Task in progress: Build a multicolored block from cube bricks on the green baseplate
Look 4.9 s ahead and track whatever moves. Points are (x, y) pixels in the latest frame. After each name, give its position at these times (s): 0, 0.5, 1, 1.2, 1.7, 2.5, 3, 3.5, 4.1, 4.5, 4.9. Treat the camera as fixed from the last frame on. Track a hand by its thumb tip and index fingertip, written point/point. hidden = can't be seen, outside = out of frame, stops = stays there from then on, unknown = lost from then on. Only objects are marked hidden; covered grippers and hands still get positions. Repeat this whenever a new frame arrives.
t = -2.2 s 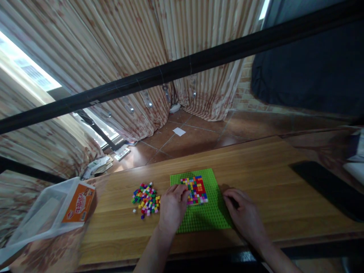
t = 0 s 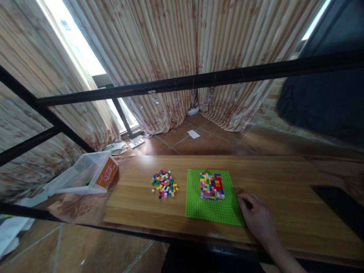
purple cube brick: (160, 198) (160, 198) hidden hidden hidden (203, 183) (203, 182) (203, 182) hidden hidden hidden
pink cube brick: (166, 196) (166, 196) (166, 196) (166, 196) (166, 196) (166, 196) (166, 196) (166, 196) (166, 196) (166, 196) (176, 192)

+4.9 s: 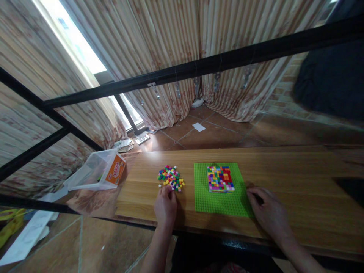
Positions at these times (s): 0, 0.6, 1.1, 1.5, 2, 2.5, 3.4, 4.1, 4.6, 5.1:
pink cube brick: (182, 186) (197, 182) (209, 176) (210, 176) hidden hidden hidden hidden hidden hidden
left hand: (172, 192)/(173, 191) (198, 183)/(200, 183) (209, 176)/(210, 176) (210, 175)/(208, 174) (209, 177)/(209, 178) (180, 192)/(178, 193) (180, 195)/(184, 197) (210, 175)/(211, 179) (209, 174)/(210, 183) (209, 177)/(210, 180)

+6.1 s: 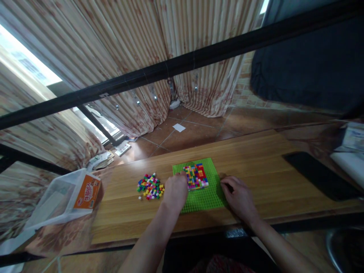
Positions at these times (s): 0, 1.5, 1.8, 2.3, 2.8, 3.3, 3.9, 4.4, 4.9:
right hand: (222, 184)/(220, 185) (223, 184)/(220, 185) (223, 184)/(220, 185) (222, 184)/(220, 185) (222, 184)/(220, 185) (223, 185)/(221, 186) (193, 201)/(193, 199) (167, 192)/(164, 192) (169, 197)/(166, 199)

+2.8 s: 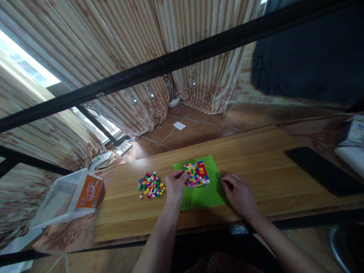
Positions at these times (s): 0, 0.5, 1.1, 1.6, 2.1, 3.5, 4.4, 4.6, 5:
yellow cube brick: (164, 188) (164, 188) (164, 188) (165, 191) (166, 195) (188, 175) hidden hidden hidden
left hand: (188, 173)/(187, 171) (187, 173)/(187, 174) (125, 197)/(124, 190) (132, 190)/(132, 185) stops
right hand: (223, 182)/(221, 183) (223, 183)/(221, 184) (193, 200)/(193, 197) (167, 191)/(165, 190) (169, 195)/(166, 197) (189, 177)/(189, 174) (189, 173)/(194, 169) stops

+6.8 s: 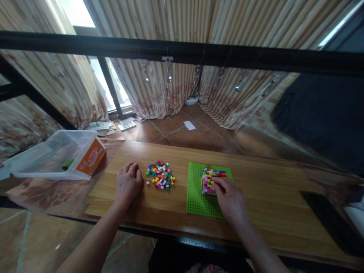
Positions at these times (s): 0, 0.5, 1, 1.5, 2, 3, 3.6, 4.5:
yellow cube brick: (173, 178) (173, 178) (173, 178) (173, 178) (173, 178) (174, 181) (200, 191) (217, 178)
right hand: (214, 183)/(211, 181) (212, 182)/(210, 180) (214, 183)/(211, 180) (214, 177)/(218, 172) (213, 178)/(215, 171) (174, 184)/(173, 187) (202, 193)/(199, 193) (218, 181)/(215, 180)

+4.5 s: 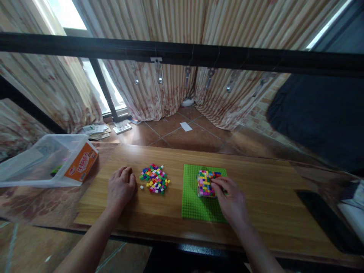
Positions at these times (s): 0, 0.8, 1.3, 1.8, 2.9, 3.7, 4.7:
yellow cube brick: (168, 181) (168, 181) (168, 181) (167, 182) (214, 179) (213, 177) (212, 177)
right hand: (213, 183)/(210, 182) (209, 178)/(211, 182) (209, 188)/(208, 190) (171, 184)/(165, 181) (217, 182)/(213, 180) (215, 179)/(213, 178) (212, 176)/(214, 174)

